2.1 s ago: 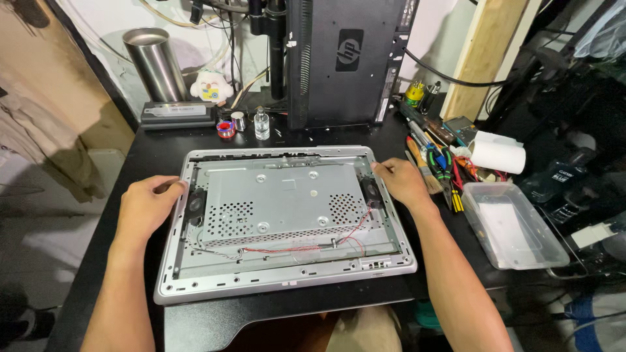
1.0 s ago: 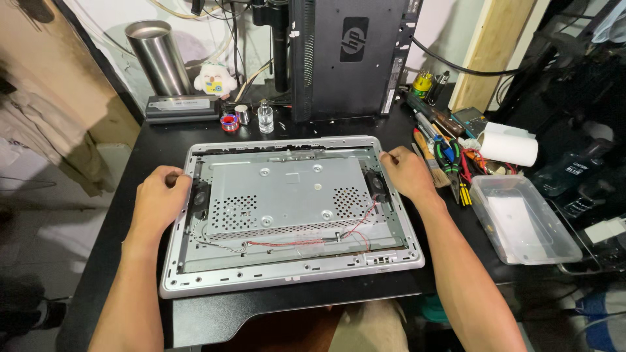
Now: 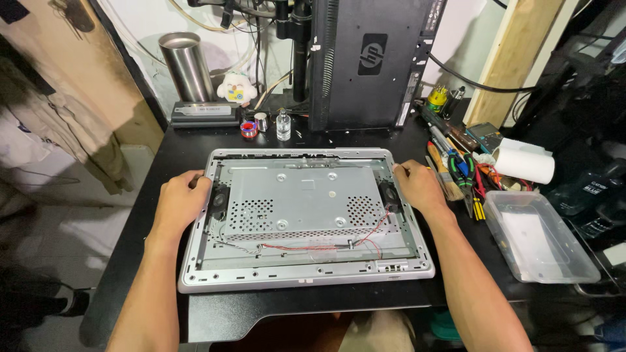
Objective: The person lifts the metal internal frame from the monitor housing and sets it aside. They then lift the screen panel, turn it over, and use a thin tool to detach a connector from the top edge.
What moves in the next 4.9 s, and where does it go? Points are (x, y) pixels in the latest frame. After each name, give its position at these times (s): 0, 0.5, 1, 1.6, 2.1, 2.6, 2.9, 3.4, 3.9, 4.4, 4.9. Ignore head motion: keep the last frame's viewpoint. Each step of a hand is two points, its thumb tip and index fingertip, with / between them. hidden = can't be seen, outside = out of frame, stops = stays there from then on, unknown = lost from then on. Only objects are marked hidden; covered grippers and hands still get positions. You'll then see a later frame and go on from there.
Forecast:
LCD monitor with silver inner frame: (306, 217) (307, 216) (308, 217) (309, 218) (311, 221) (307, 224) (304, 225) (301, 227) (312, 221) (320, 219) (319, 216)
left hand: (204, 179)/(205, 175) (204, 179)/(203, 176) (205, 184)/(204, 179) (214, 183)/(220, 152) (270, 154)/(265, 156) (266, 158)/(266, 158) (292, 159)/(304, 157) (318, 160)/(307, 167) (249, 156)/(248, 156) (243, 159)/(236, 155) (218, 155)/(212, 153)
right hand: (395, 166)/(401, 170) (396, 167)/(402, 170) (394, 170)/(397, 159) (392, 168)/(385, 149) (369, 156)/(370, 151) (366, 158)/(367, 154) (370, 158)/(369, 153) (383, 158)/(381, 154) stops

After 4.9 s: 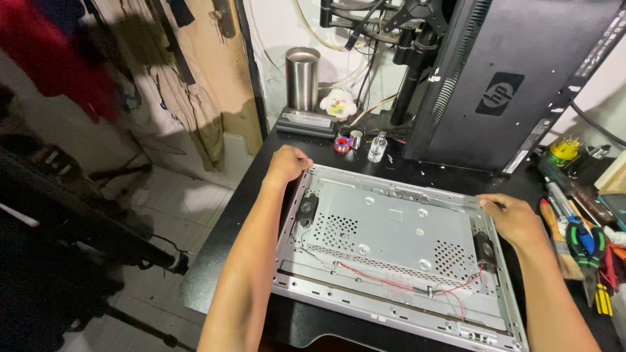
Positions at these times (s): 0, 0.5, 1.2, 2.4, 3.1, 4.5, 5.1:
left hand: (312, 162)/(306, 159) (307, 171)/(288, 177) (306, 182)/(289, 184) (308, 182)/(293, 192) (307, 182)/(294, 191) (293, 220)/(270, 231) (332, 280)/(295, 233)
right hand: (483, 204)/(482, 198) (481, 228)/(505, 253) (455, 197)/(459, 197) (426, 189)/(446, 196) (427, 189)/(451, 198) (501, 256)/(507, 276) (495, 267)/(515, 276)

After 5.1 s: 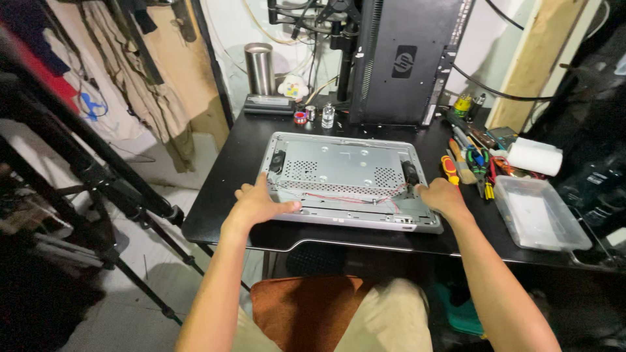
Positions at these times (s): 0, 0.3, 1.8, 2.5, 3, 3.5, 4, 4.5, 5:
LCD monitor with silver inner frame: (345, 180) (345, 179) (330, 179) (342, 150) (346, 115) (349, 96) (345, 96) stops
left hand: (296, 205)/(262, 182) (326, 229)/(330, 204) (244, 162)/(250, 187) (252, 133)/(254, 133) (274, 90)/(235, 72) (329, 51)/(310, 31) (404, 56)/(391, 62) (416, 61)/(412, 57) (412, 55)/(411, 60)
right hand: (416, 186)/(432, 192) (417, 181)/(430, 188) (417, 171)/(415, 190) (457, 134)/(444, 146) (437, 106)/(444, 107) (434, 65)/(441, 82) (430, 66)/(438, 82) (434, 61)/(435, 64) (429, 68)/(463, 49)

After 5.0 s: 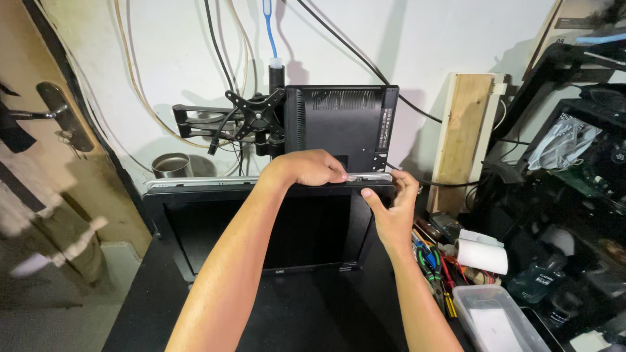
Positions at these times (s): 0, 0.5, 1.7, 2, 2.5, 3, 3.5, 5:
LCD monitor with silver inner frame: (274, 227) (278, 225) (274, 227) (276, 228) (276, 229) (278, 228) (285, 223) (280, 286)
left hand: (345, 177)/(345, 178) (346, 183)/(339, 180) (330, 180)/(340, 173) (328, 182)/(339, 172) (330, 184)/(333, 174) (342, 197)/(321, 173) (218, 193)/(171, 147) (345, 209)/(348, 203)
right hand: (364, 191)/(394, 170) (364, 196)/(389, 181) (406, 252)/(409, 251) (400, 253)/(406, 250) (403, 257)/(404, 242) (398, 209)/(391, 213) (367, 210)/(375, 197) (386, 267)/(389, 233)

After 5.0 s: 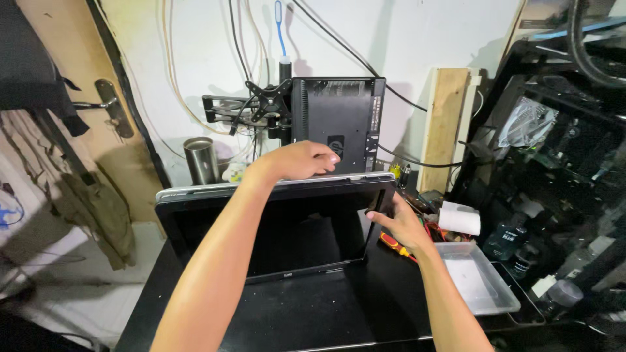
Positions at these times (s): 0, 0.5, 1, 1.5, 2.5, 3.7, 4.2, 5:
thin metal tweezers: hidden hidden (391, 172) (381, 175) (375, 170) (374, 157) (379, 153) (373, 151)
left hand: (333, 162)/(337, 160) (340, 185)/(345, 177) (332, 182)/(345, 173) (335, 182)/(343, 171) (331, 182)/(342, 170) (334, 185)/(345, 173) stops
right hand: (368, 214)/(371, 189) (368, 216)/(372, 198) (369, 189)/(371, 162) (358, 201)/(361, 177) (353, 201)/(356, 181) (389, 138)/(380, 147) (367, 156)/(380, 145) (361, 154)/(370, 140)

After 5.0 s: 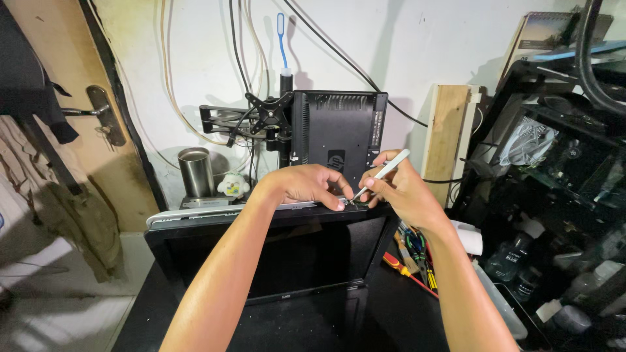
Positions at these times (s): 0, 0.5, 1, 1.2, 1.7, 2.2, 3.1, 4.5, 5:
thin metal tweezers: (381, 175) (376, 173) (378, 172) (378, 171) (377, 174) (366, 168) (376, 171) stops
left hand: (341, 210)/(350, 200) (342, 210)/(348, 200) (339, 207)/(345, 196) (339, 207)/(348, 195) (339, 208)/(347, 195) (339, 207)/(346, 194) (335, 199)/(345, 193) (334, 199)/(341, 188) (342, 197)/(341, 187)
right hand: (369, 178)/(378, 163) (365, 178)/(370, 163) (371, 171)/(375, 168) (370, 173)/(370, 164) (367, 178)/(366, 167) (358, 170)/(355, 164) (371, 168)/(368, 170) (363, 179)/(368, 169) (362, 181)/(369, 174)

